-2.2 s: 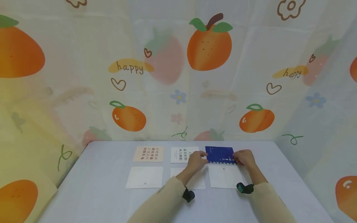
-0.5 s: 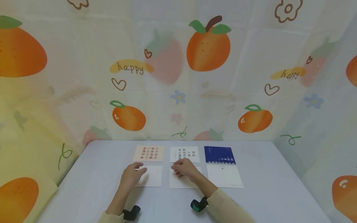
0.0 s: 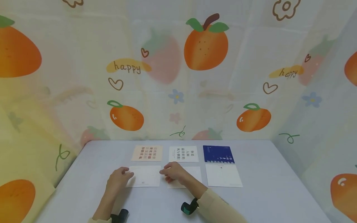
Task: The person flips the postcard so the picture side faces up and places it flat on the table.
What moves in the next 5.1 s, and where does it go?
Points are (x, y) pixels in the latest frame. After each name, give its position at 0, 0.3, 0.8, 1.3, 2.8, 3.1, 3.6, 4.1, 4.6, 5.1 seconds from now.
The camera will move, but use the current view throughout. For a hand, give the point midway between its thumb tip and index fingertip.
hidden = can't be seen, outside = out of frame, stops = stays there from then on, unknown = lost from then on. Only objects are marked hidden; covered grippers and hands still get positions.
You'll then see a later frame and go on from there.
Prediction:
peach postcard with red text and white back: (143, 176) (143, 176) (144, 177) (144, 175) (145, 174) (146, 171) (145, 168) stops

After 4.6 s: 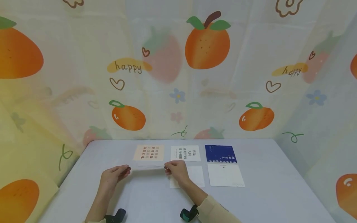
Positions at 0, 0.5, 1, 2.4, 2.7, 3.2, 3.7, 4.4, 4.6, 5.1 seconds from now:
peach postcard with red text and white back: (148, 168) (146, 169) (145, 171) (144, 178) stops
left hand: (125, 166) (125, 166) (125, 169) (127, 173) (136, 171) (153, 170) (166, 173) (170, 173) (169, 173) (167, 172)
right hand: (162, 165) (161, 166) (160, 168) (159, 173) (165, 174) (182, 171) (198, 169) stops

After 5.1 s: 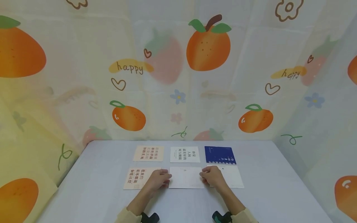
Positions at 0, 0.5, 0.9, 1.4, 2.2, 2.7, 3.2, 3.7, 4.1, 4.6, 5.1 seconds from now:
red postcard with white back: (186, 177) (187, 177) (186, 177) (186, 177) (186, 173) (186, 170) (186, 169) stops
right hand: (198, 172) (198, 174) (198, 176) (199, 176) (200, 172) (200, 169) (200, 168) (200, 167) stops

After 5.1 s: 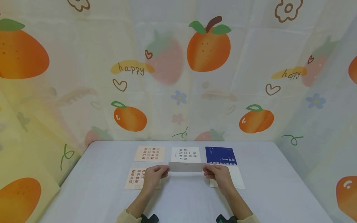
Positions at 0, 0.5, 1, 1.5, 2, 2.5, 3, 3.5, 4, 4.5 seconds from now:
red postcard with white back: (186, 167) (186, 168) (186, 170) (187, 171) (186, 173) (186, 175) (186, 177) stops
left hand: (165, 166) (165, 167) (165, 167) (165, 168) (164, 171) (167, 175) (167, 176) (169, 174) (182, 175) (198, 176)
right hand: (202, 165) (202, 166) (201, 168) (201, 170) (200, 172) (200, 174) (199, 177) (204, 176) (214, 174) (227, 172)

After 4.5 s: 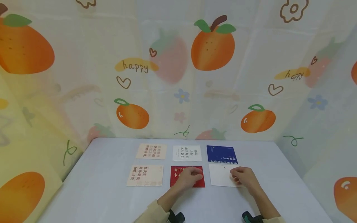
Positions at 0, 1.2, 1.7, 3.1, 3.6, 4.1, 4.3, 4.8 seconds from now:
blue postcard with large white characters and white back: (226, 175) (226, 175) (225, 174) (226, 173) (226, 170) stops
left hand: (199, 174) (210, 175) (208, 172) (206, 169) (206, 167) stops
right hand: (228, 171) (237, 171) (236, 173) (239, 172) (240, 167) (240, 166) stops

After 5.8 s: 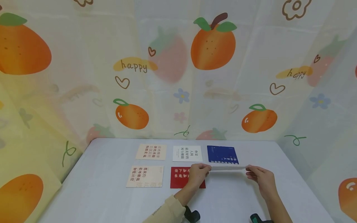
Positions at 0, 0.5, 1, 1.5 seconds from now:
right hand: (245, 165) (242, 168) (239, 172) (241, 174)

